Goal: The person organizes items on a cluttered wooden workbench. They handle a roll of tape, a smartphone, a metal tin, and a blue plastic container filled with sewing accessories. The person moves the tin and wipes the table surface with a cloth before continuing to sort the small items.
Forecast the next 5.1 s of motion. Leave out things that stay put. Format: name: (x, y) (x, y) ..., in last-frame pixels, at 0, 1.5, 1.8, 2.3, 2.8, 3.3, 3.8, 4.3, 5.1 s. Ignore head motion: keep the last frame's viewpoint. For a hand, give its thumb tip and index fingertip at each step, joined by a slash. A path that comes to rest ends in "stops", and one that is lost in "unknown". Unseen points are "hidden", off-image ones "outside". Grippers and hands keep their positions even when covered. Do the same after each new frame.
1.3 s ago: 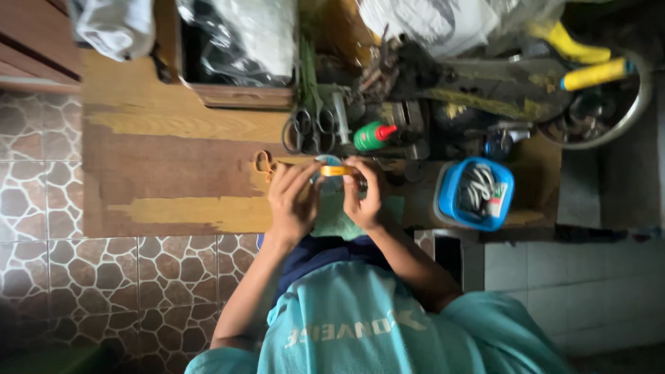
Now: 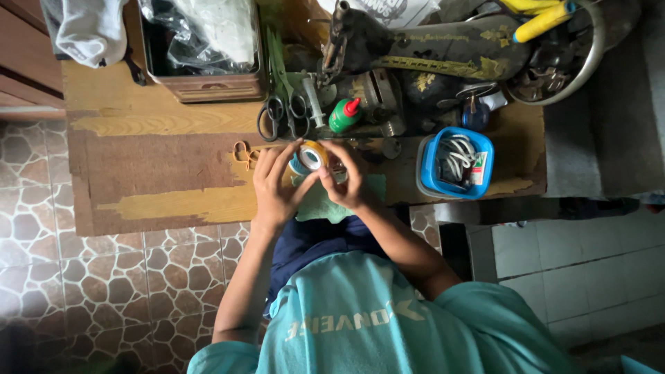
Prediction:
small yellowish tape roll: (313, 157) (311, 149) (310, 151) (352, 144) (443, 154) (509, 146) (517, 125) (501, 114) (486, 141)
left hand: (320, 171)/(299, 140) (317, 166)/(289, 130) (317, 167)/(298, 138) (359, 164)/(336, 122) (435, 178)/(433, 134) (502, 166)/(507, 128) (515, 143)/(514, 110) (501, 132)/(497, 99) (481, 158)/(484, 126)
right hand: (322, 166)/(324, 142) (313, 164)/(323, 139) (320, 158)/(328, 144) (362, 156)/(373, 136) (455, 173)/(477, 151) (516, 162)/(524, 153) (517, 58)/(528, 44) (497, 44)/(510, 28) (593, 101)/(568, 87)

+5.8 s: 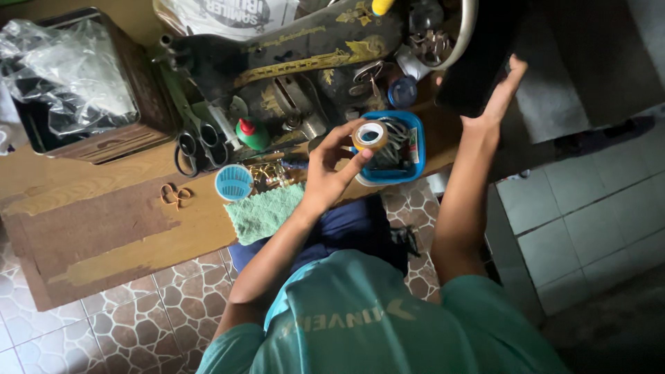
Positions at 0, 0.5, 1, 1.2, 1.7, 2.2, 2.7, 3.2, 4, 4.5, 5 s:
small yellowish tape roll: (370, 136) (373, 136) (372, 133) (371, 132) (375, 133) (365, 130) (333, 141) (280, 179) (195, 207) (204, 202) (199, 202)
black smartphone: (480, 62) (475, 88) (480, 93) (480, 95) (487, 92) (491, 66) (463, 82) (455, 104) stops
left hand: (371, 154)/(364, 123) (374, 153)/(367, 123) (373, 150)/(365, 120) (373, 149)/(365, 120) (375, 150)/(367, 120) (368, 147)/(358, 117) (342, 159)/(324, 124) (291, 194)/(264, 172) (204, 225)/(171, 204) (210, 219)/(175, 200) (187, 216)/(167, 201)
right hand: (518, 53)/(482, 41) (508, 85)/(464, 67) (513, 96)/(469, 71) (510, 99)/(464, 74) (519, 93)/(479, 68) (482, 73)/(498, 68) (441, 87)/(469, 68) (478, 93)/(503, 72) (223, 214)/(214, 193) (230, 204)/(224, 181) (224, 209)/(218, 183)

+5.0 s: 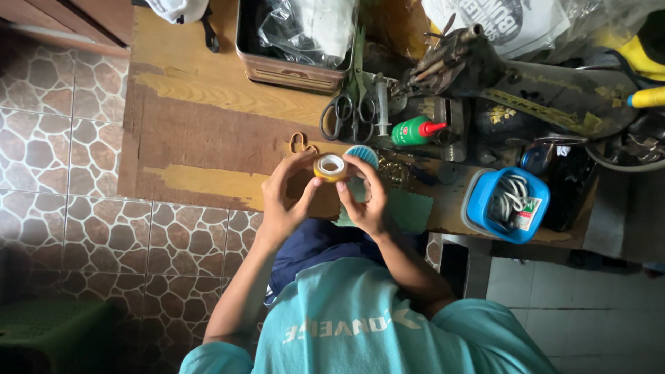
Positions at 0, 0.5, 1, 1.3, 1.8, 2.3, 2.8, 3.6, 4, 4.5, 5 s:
small yellowish tape roll: (330, 167) (337, 159) (330, 164) (325, 168) (323, 167) (404, 195) (514, 214) (535, 198) stops
left hand: (320, 177)/(311, 153) (325, 177)/(317, 154) (328, 185)/(315, 153) (321, 189)/(316, 151) (325, 188)/(310, 153) (398, 212)/(394, 180) (492, 230)/(506, 197) (483, 206)/(497, 196) (491, 209)/(502, 198) (501, 218)/(513, 205) (491, 216)/(496, 199)
right hand: (339, 183)/(347, 157) (344, 179)/(356, 161) (340, 180)/(348, 156) (330, 184)/(341, 170) (336, 185)/(345, 163) (403, 210)/(425, 187) (501, 227)/(532, 212) (497, 231)/(509, 224) (492, 229)/(497, 223) (518, 226)/(525, 221) (511, 224)/(530, 213)

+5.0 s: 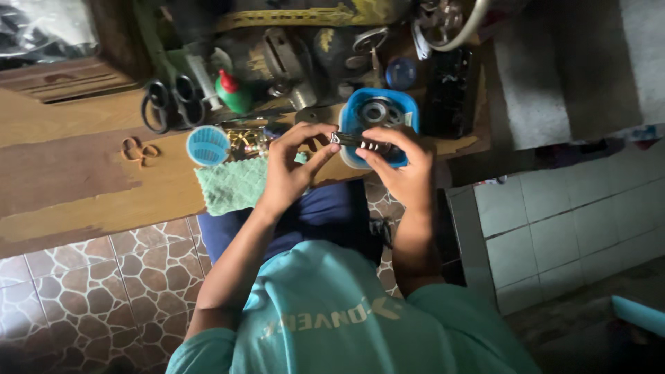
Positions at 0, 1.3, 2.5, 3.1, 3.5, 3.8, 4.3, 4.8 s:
metal nail clipper: (359, 142) (218, 172) (234, 161) (243, 148) (237, 146) (226, 145) (230, 143) (223, 144)
left hand: (337, 150)/(334, 131) (231, 177)/(229, 166) (248, 168)/(248, 157) (238, 153)/(234, 133) (245, 155)/(238, 148) (235, 155)/(233, 149) (241, 155)/(238, 147) (232, 153)/(227, 142)
right hand: (360, 151)/(369, 131) (237, 182)/(238, 171) (244, 183)/(245, 171) (255, 177)/(256, 160) (257, 172)/(260, 154) (249, 172)/(248, 157) (245, 167)/(248, 161) (249, 167)/(242, 158)

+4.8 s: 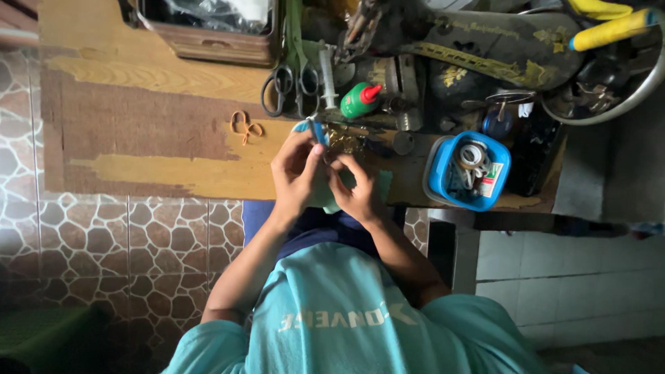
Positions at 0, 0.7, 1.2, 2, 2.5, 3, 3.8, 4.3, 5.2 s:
metal nail clipper: (319, 138) (203, 134) (202, 139) (198, 144) stops
square metal tin with plastic bags inside: (208, 21) (208, 21) (208, 21) (208, 21) (208, 21) outside outside (138, 16) (125, 14)
square printed tin lid with gold underside: hidden hidden hidden hidden hidden hidden hidden (251, 21) outside
left hand: (320, 148)/(318, 136) (210, 145)/(196, 135) (204, 151)/(196, 136) (209, 136)/(196, 122) (166, 24)/(140, 2) (192, 10)/outside (152, 5)/outside (97, 51)/(94, 32) (90, 54)/(81, 30)
right hand: (332, 167)/(331, 156) (247, 173)/(246, 163) (227, 170)/(218, 139) (230, 138)/(222, 117) (277, 62)/(300, 7) (249, 44)/outside (228, 55)/outside (277, 40)/(301, 40) outside

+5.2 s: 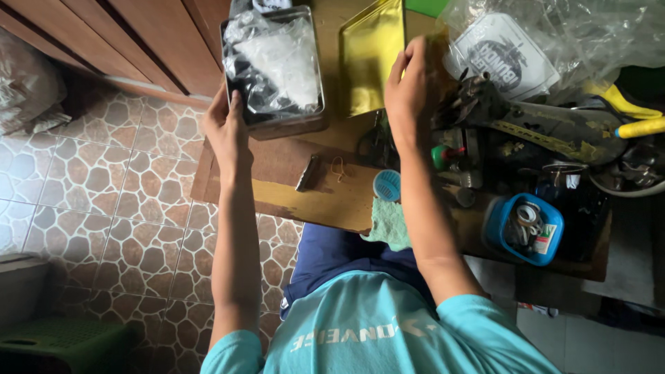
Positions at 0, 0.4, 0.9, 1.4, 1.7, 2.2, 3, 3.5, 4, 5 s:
square metal tin with plastic bags inside: (275, 70) (322, 64) (355, 67) (360, 67) (351, 59) stops
square printed tin lid with gold underside: (372, 57) (407, 54) (425, 49) (415, 53) (391, 49) (370, 52) (359, 53) (355, 57) (353, 55) (346, 62)
left hand: (236, 93)/(232, 75) (281, 74)/(276, 57) (312, 76)/(306, 58) (315, 73)/(308, 57) (311, 69)/(307, 53) (315, 68)/(305, 51) (308, 47)/(304, 33) (315, 61)/(309, 49) (308, 54)/(305, 43) (303, 15)/(299, 1)
right hand: (401, 52)/(407, 57) (443, 34)/(451, 31) (440, 48)/(446, 41) (415, 56)/(422, 51) (373, 62)/(378, 45) (334, 66)/(339, 46) (330, 70)/(326, 51) (383, 86)/(409, 63) (378, 87)/(394, 64) (394, 55)/(397, 35)

